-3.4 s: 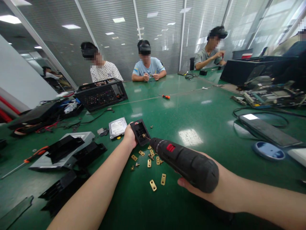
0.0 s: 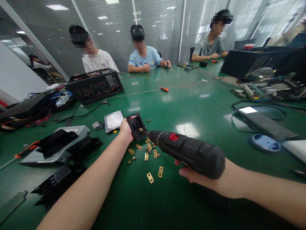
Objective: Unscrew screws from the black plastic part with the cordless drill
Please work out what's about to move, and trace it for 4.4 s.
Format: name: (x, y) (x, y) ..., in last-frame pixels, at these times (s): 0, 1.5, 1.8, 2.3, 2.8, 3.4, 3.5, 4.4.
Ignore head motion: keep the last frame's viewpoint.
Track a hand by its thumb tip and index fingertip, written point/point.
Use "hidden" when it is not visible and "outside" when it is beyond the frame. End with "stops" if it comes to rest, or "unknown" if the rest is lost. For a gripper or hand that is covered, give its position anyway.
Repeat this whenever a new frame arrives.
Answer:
right hand: (180, 171)/(172, 155) (181, 173)/(176, 168) (182, 172)/(177, 165) (182, 172)/(177, 166) (182, 172)/(176, 164) (181, 172)/(177, 165) (181, 172)/(176, 167) (203, 209)/(178, 176)

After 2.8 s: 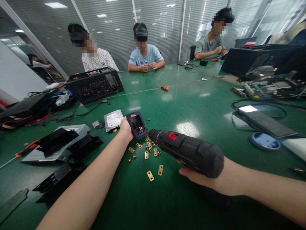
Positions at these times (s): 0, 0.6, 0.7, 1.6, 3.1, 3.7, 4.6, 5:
right hand: (182, 170)/(176, 162) (181, 170)/(177, 163) (180, 170)/(176, 165) (202, 206)/(178, 174) unknown

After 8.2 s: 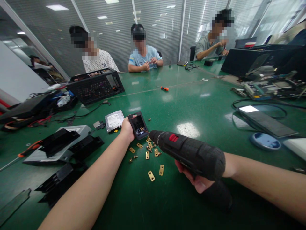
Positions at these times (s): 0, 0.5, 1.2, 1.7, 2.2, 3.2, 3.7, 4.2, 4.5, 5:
right hand: (201, 207)/(175, 169) (200, 207)/(179, 171) (199, 208)/(182, 173) (199, 209)/(187, 174) (198, 206)/(183, 173) (200, 207)/(186, 174) (200, 207)/(186, 176) (198, 207)/(181, 173) (199, 207)/(180, 173) (203, 210)/(186, 174)

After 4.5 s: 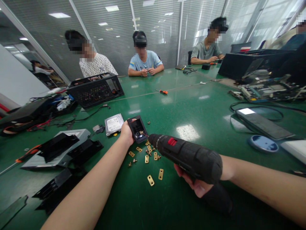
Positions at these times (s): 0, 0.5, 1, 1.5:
right hand: (199, 212)/(180, 177) (202, 216)/(186, 178) (200, 215)/(188, 179) (189, 203)/(176, 167)

